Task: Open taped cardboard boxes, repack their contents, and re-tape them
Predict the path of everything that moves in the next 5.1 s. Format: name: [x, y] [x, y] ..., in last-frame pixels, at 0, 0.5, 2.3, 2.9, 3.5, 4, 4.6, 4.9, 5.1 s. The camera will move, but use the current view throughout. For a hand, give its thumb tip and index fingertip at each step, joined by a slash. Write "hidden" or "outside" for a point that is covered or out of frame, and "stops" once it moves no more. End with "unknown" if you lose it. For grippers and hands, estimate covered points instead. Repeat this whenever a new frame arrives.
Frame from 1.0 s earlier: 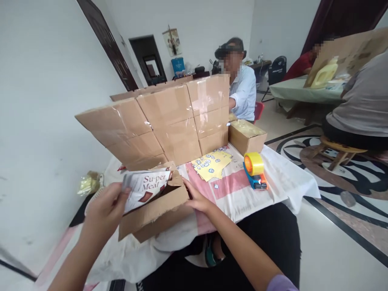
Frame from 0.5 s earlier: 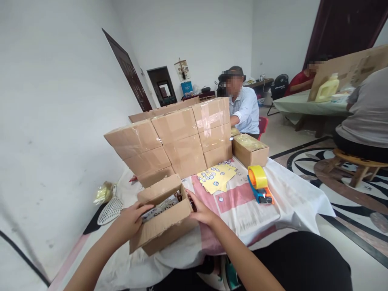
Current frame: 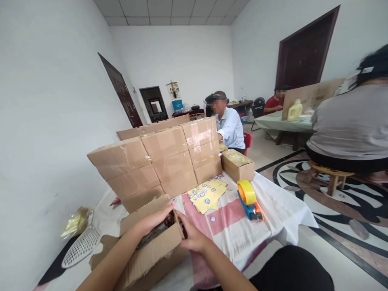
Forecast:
small cardboard box: [149, 247] [148, 247] [150, 246] [153, 240] [156, 236] [157, 244] [153, 240] stops
left hand: [176, 205]/[180, 205] [161, 209]/[159, 206] [119, 235]/[118, 232] [128, 231]/[131, 227] [144, 232]/[154, 224] [131, 244]/[136, 234] [139, 219]/[145, 204] [141, 221]/[146, 215] [145, 232]/[149, 223]
right hand: [174, 253]/[175, 213] [173, 252]/[175, 213] [174, 248]/[179, 209] [175, 247]/[180, 209] [174, 247]/[180, 208] [177, 246]/[180, 210] [178, 246]/[180, 209] [178, 246]/[181, 208] [177, 249]/[180, 211]

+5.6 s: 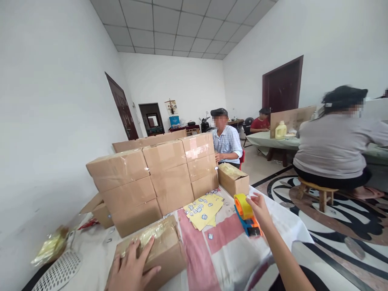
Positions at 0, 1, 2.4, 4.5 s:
orange and blue tape dispenser with yellow roll: [246, 214] [244, 227] [218, 233] hidden
left hand: [149, 264]/[149, 241] [152, 264]/[149, 248] [215, 256]/[216, 265] unknown
right hand: [247, 197]/[251, 194] [241, 215]/[240, 220] [225, 224]/[221, 239] unknown

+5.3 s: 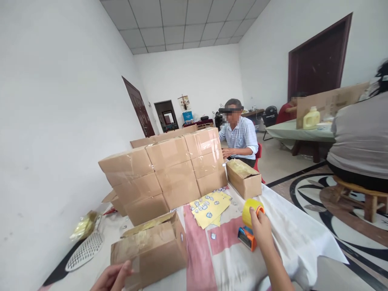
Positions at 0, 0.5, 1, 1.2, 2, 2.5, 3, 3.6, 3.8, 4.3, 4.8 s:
strip of clear tape: hidden [146, 258] [149, 259] [136, 251] [150, 231] [151, 230] [143, 244] [139, 240] [143, 233] [155, 226] [152, 228]
right hand: [251, 207]/[256, 221] [238, 245]/[242, 242] [148, 246]/[151, 254] [142, 241]/[135, 251] [151, 218]/[155, 222] [150, 217]/[156, 223] [136, 248]/[137, 250] [142, 237]/[140, 244] [146, 226]/[151, 232] [157, 216]/[158, 220] [153, 218]/[153, 221]

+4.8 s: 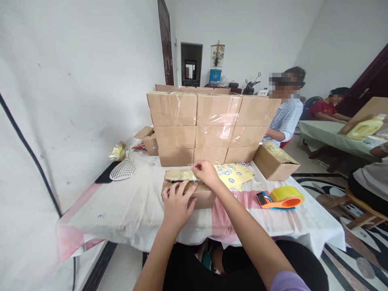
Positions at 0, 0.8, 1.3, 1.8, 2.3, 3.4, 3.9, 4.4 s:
small cardboard box: [189, 189] [190, 190] [190, 189] [190, 189] [219, 184] [306, 185] [294, 181] [284, 173]
orange and blue tape dispenser with yellow roll: [282, 199] [282, 199] [282, 199] [282, 199] [282, 199] [211, 192] [220, 193] [230, 195]
left hand: [192, 197]/[196, 186] [191, 195]/[197, 186] [190, 195]/[198, 189] [164, 200]/[152, 187] [186, 190]/[187, 182] [215, 194]/[204, 182] unknown
right hand: [193, 168]/[193, 170] [191, 168]/[192, 169] [189, 169]/[196, 162] [211, 176]/[213, 162] [245, 199]/[252, 171] [299, 197]/[340, 205] [289, 187]/[326, 195] [295, 186]/[313, 188]

